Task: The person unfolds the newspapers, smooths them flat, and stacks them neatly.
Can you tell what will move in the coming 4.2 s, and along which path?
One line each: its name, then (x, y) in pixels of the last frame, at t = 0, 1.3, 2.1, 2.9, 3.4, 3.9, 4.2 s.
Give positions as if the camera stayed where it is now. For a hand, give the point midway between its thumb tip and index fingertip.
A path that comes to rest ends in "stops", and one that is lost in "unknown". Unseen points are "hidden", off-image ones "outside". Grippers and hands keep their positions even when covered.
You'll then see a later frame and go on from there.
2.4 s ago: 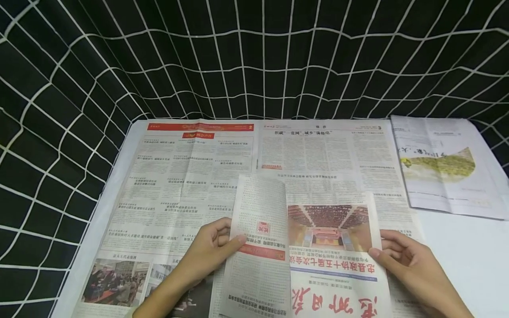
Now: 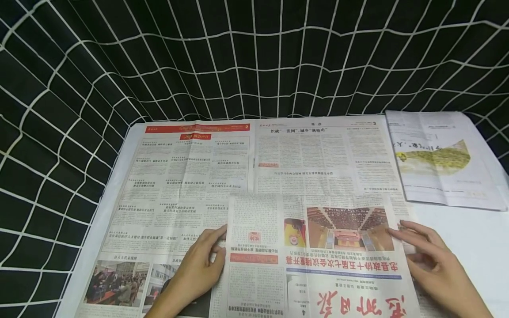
newspaper with red masthead and orange page: (313, 256) (326, 249) (318, 207) (313, 209) stops
left hand: (239, 231) (253, 226) (252, 190) (255, 184) (253, 185) stops

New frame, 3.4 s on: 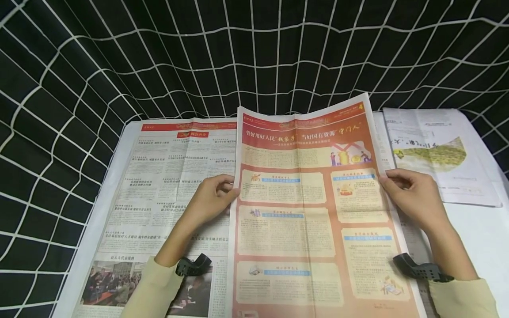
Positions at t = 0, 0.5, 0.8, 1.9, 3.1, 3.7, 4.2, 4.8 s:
newspaper with red masthead and orange page: (310, 205) (309, 205) (309, 205) (306, 208) (312, 199) (297, 210) (274, 209) (284, 209)
left hand: (251, 183) (251, 186) (249, 185) (255, 187) (272, 190) (264, 186) (260, 185) (245, 187)
right hand: (381, 174) (381, 175) (380, 174) (334, 177) (268, 198) (283, 194) (285, 195) (322, 189)

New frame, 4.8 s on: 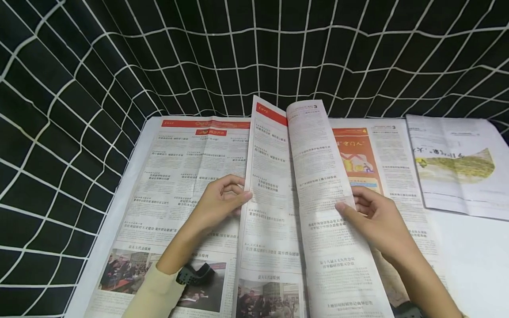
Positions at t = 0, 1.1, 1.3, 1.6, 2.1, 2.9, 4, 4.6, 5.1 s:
newspaper with red masthead and orange page: (301, 212) (302, 214) (306, 214) (305, 212) (303, 212) (287, 211) (267, 209) stops
left hand: (262, 187) (229, 191) (223, 192) (212, 190) (189, 187) (164, 183) (150, 183) (156, 182) (159, 180)
right hand: (341, 194) (385, 198) (390, 198) (397, 196) (411, 199) (436, 204) (425, 209) (431, 214) (449, 205)

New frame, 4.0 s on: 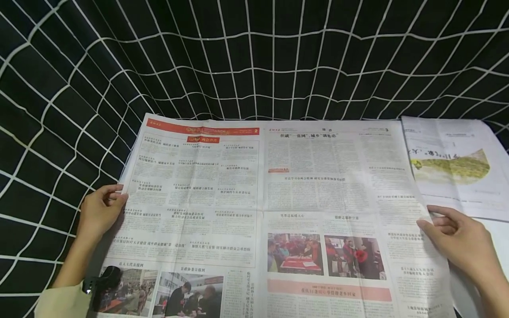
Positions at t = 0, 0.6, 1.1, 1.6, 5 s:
left hand: (147, 187) (152, 186) (155, 184) (185, 174) (248, 183)
right hand: (422, 210) (428, 215) (445, 206) (475, 175) unknown

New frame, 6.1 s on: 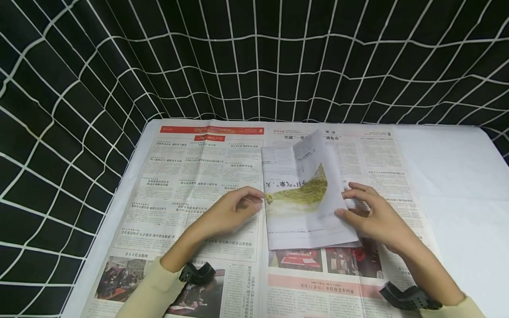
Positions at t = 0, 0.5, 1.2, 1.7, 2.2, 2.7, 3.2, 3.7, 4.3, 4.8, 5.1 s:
white newspaper with yellow-green pictures: (307, 193) (301, 194) (301, 191) (299, 194) (296, 195) (298, 197) (290, 208) (289, 221) (291, 235) (292, 230) (287, 232)
left hand: (274, 198) (276, 204) (277, 204) (278, 206) (279, 209) (282, 210) (297, 223) (300, 228) (293, 236) (261, 229) (242, 228)
right hand: (341, 202) (334, 203) (337, 200) (334, 203) (331, 199) (333, 196) (309, 218) (304, 237) (302, 245) (336, 240) (351, 236)

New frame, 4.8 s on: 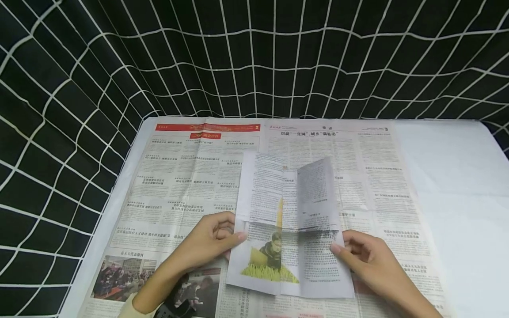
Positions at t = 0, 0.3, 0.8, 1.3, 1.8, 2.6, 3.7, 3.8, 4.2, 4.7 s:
white newspaper with yellow-green pictures: (289, 228) (285, 230) (301, 240) (312, 251) stops
left hand: (258, 227) (239, 226) (231, 231) (237, 237) (239, 237) (239, 238) (238, 240) (238, 241) (237, 237) (242, 230)
right hand: (333, 237) (349, 233) (385, 245) (401, 259) (408, 263) (405, 255) (408, 261) (408, 261) (416, 256) (411, 256)

